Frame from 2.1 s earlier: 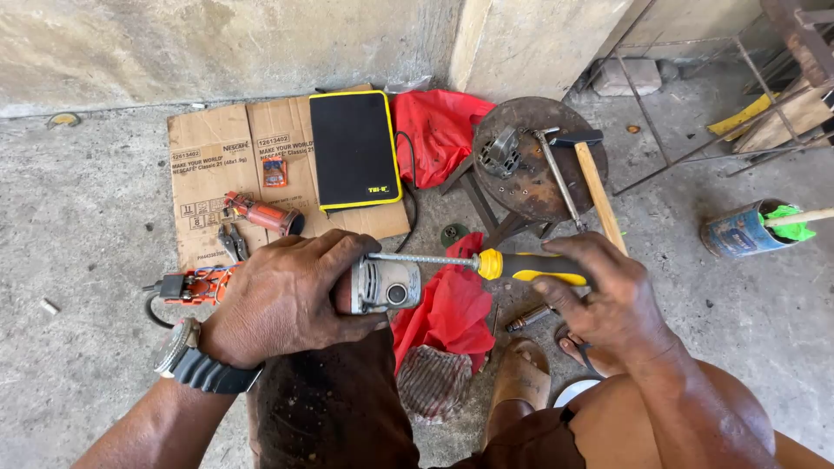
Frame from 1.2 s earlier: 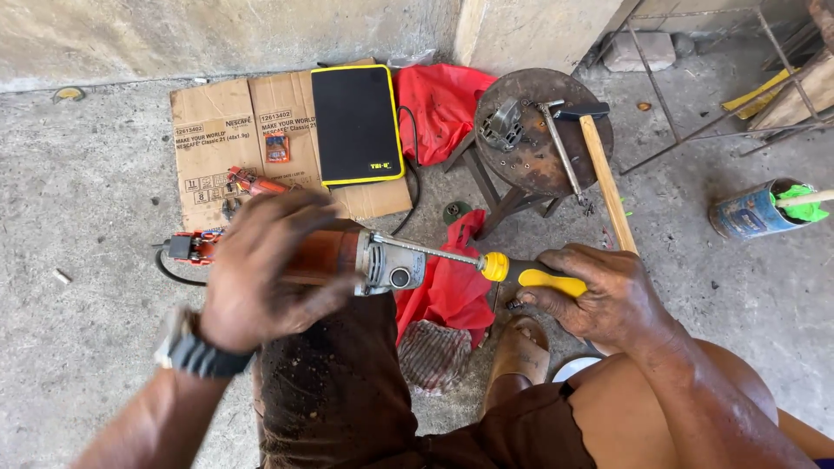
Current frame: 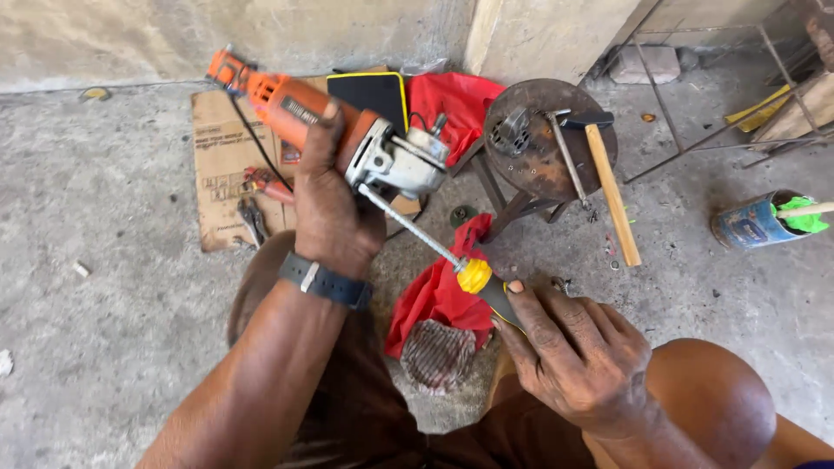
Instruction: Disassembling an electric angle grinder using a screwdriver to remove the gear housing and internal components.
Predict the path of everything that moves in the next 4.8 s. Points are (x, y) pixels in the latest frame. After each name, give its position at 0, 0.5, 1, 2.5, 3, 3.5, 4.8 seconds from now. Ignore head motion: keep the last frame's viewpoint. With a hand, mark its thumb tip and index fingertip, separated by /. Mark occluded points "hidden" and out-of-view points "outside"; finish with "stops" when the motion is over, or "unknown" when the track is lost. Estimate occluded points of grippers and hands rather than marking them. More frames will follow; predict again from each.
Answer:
orange angle grinder: (313, 124) (370, 64) (369, 65) (329, 54) (341, 61) (363, 73) (351, 74)
yellow and black screwdriver: (474, 276) (465, 219) (456, 222) (478, 216) (491, 233) (509, 239) (545, 231)
left hand: (336, 109)/(345, 116) (393, 74)/(384, 82) (384, 75)/(384, 82) (311, 78)/(363, 46) (333, 88)/(373, 39) (368, 91)/(391, 57) (373, 76)/(376, 85)
right hand: (495, 314)/(512, 285) (477, 251)/(487, 219) (462, 254)/(478, 230) (495, 251)/(513, 224) (510, 265)/(524, 235) (517, 268)/(545, 245) (549, 272)/(574, 237)

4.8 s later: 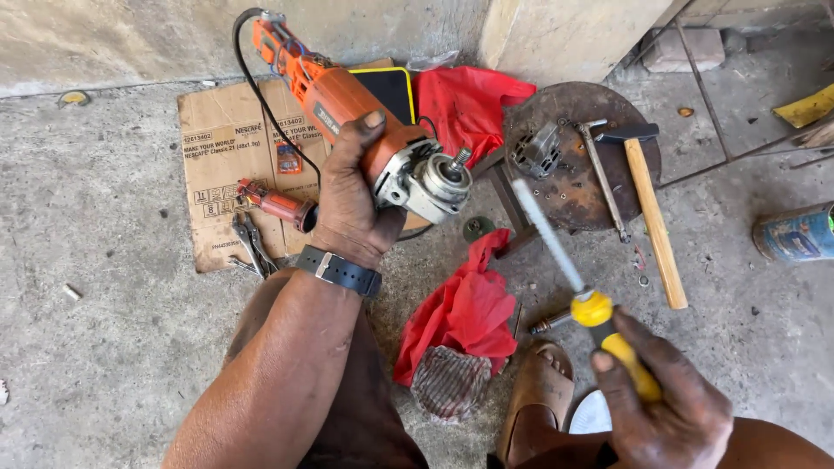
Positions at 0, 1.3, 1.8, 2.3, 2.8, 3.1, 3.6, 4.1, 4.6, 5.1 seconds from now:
orange angle grinder: (352, 115) (371, 129) (368, 134) (368, 131) (367, 130) (369, 132) (366, 131) (349, 143) (341, 132) (340, 135)
yellow and black screwdriver: (592, 309) (533, 314) (546, 320) (539, 311) (540, 306) (536, 307) (525, 319) (622, 307) (513, 293) (502, 283)
left hand: (380, 119)/(383, 123) (408, 145)/(399, 139) (405, 145)/(393, 145) (404, 145)/(392, 142) (404, 146)/(390, 140) (409, 148)/(394, 141) (407, 153)/(396, 142) (358, 121)/(355, 136) (309, 113)/(362, 118) (312, 118)/(371, 124)
right hand: (597, 362)/(631, 323) (563, 367)/(561, 321) (566, 369)/(601, 346) (557, 360)/(596, 338) (560, 359)/(590, 330) (560, 346)/(576, 324) (556, 361)/(559, 333) (660, 352)/(660, 314) (539, 337)/(557, 308) (531, 325)/(544, 301)

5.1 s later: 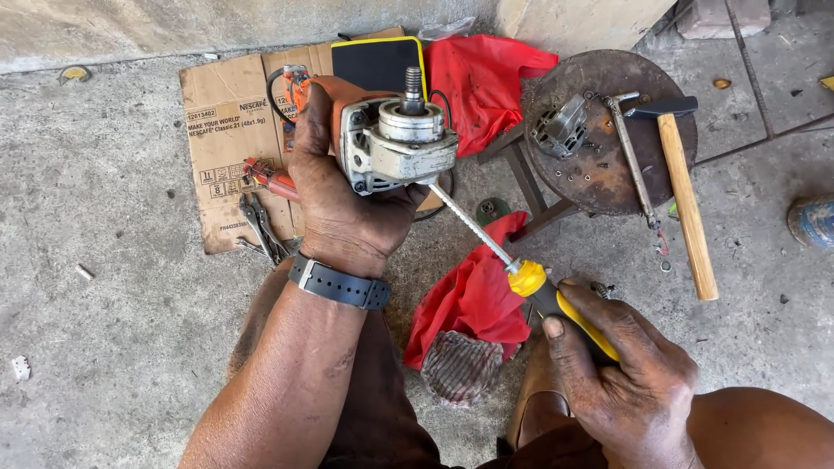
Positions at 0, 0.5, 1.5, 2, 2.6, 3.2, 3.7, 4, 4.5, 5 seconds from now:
orange angle grinder: (347, 111) (349, 113) (367, 105) (292, 83) (354, 96) (370, 109) (396, 124) (394, 123) (351, 124) (331, 116)
yellow and black screwdriver: (526, 278) (526, 278) (522, 304) (625, 235) (627, 119) stops
left hand: (315, 92)/(381, 98) (317, 92)/(387, 99) (374, 120)/(387, 102) (279, 63)/(329, 70) (353, 112)/(380, 88) (397, 142)/(403, 108) (427, 153)/(416, 116) (418, 154)/(419, 123) (362, 165)/(386, 102) (313, 153)/(376, 66)
right hand: (555, 319)/(570, 294) (553, 317)/(569, 296) (546, 350)/(547, 316) (638, 275)/(654, 238) (635, 156)/(649, 128) (595, 135)/(591, 125) (485, 238)/(480, 222) (484, 264)/(495, 191) (454, 263)/(488, 199) (409, 314)/(497, 216)

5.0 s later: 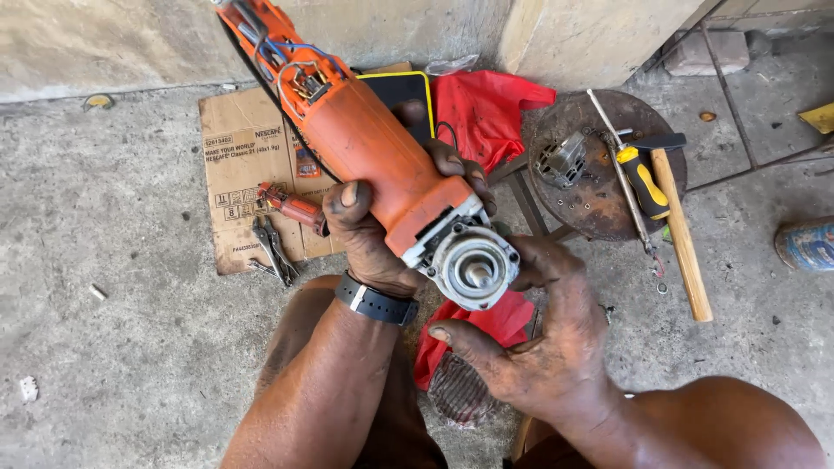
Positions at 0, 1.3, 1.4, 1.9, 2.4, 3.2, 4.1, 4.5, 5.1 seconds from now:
orange angle grinder: (375, 156) (371, 167) (373, 169) (387, 152) (400, 141) (445, 163) (468, 336) (494, 272) (503, 301)
left hand: (361, 189)/(413, 114) (360, 226)/(417, 121) (359, 224)/(419, 122) (379, 191)/(429, 110) (407, 174)/(450, 141) (475, 173)/(466, 175) (470, 326)/(484, 339) (422, 319)/(456, 230) (547, 300)/(551, 216)
right hand: (437, 331)/(517, 244) (451, 314)/(531, 263) (446, 316)/(537, 272) (449, 295)/(543, 245) (478, 268)/(537, 222) (541, 262)/(534, 218) (496, 316)/(456, 276) (507, 271)/(488, 257) (460, 338)/(465, 317)

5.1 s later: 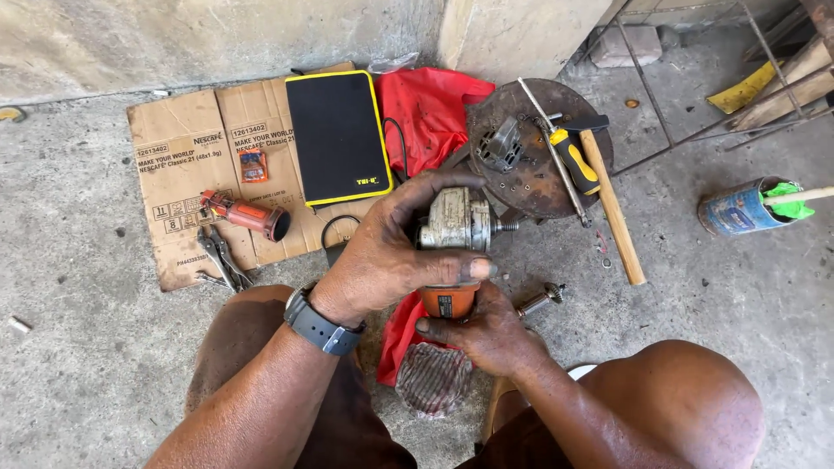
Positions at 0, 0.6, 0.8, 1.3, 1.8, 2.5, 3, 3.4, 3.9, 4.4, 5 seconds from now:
orange angle grinder: (450, 280) (427, 289) (432, 293) (450, 262) (447, 275) (448, 283) (449, 279) (447, 284) (450, 289) (439, 307) (441, 293)
left hand: (483, 269)/(482, 190) (464, 266)/(452, 206) (474, 274)/(465, 219) (483, 283)/(484, 221) (485, 290)/(481, 233) (487, 296)/(486, 241) (481, 297)/(483, 242) (485, 302)/(485, 243) (491, 307)/(492, 254) (461, 266)/(463, 221) (440, 213)/(447, 194)
right hand: (415, 323)/(419, 303) (482, 253)/(480, 217) (481, 252)/(483, 226) (498, 238)/(520, 279) (493, 267)/(497, 256) (490, 276)/(503, 278) (505, 263)/(497, 304) (491, 290)/(502, 270) (494, 293)/(512, 292) (448, 370)/(453, 272) (430, 330)/(424, 289)

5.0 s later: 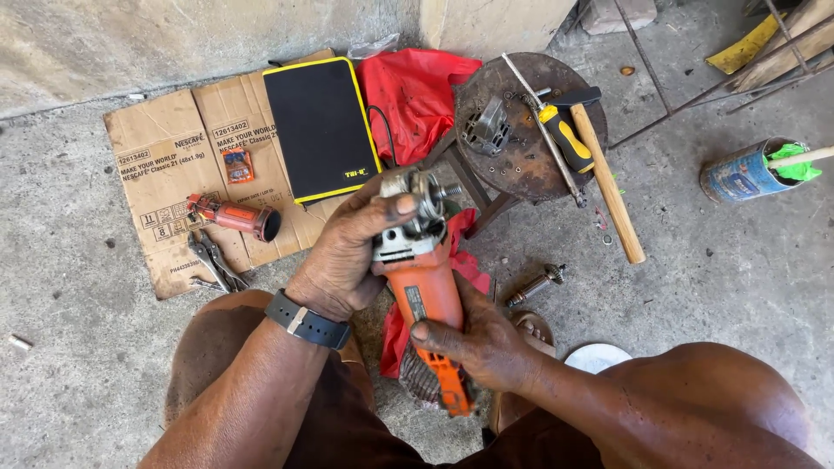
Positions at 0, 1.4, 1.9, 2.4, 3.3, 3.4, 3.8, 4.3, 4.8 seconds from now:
orange angle grinder: (424, 289) (415, 272) (417, 283) (409, 289) (408, 267) (407, 275) (385, 249) (404, 256) (445, 272)
left hand: (413, 207)/(422, 186) (456, 288)/(451, 226) (457, 296)/(451, 241) (433, 255)/(424, 208) (387, 195)/(395, 160) (386, 194)/(387, 164) (377, 207)/(376, 162) (412, 228)/(408, 179) (469, 255)/(463, 199)
right hand: (414, 328)/(409, 285) (471, 247)/(470, 278) (466, 274)/(469, 274) (454, 298)/(438, 268) (415, 321)/(405, 277) (418, 327)/(411, 278) (542, 169)/(538, 156) (535, 153)/(536, 155) (491, 233)/(485, 214)

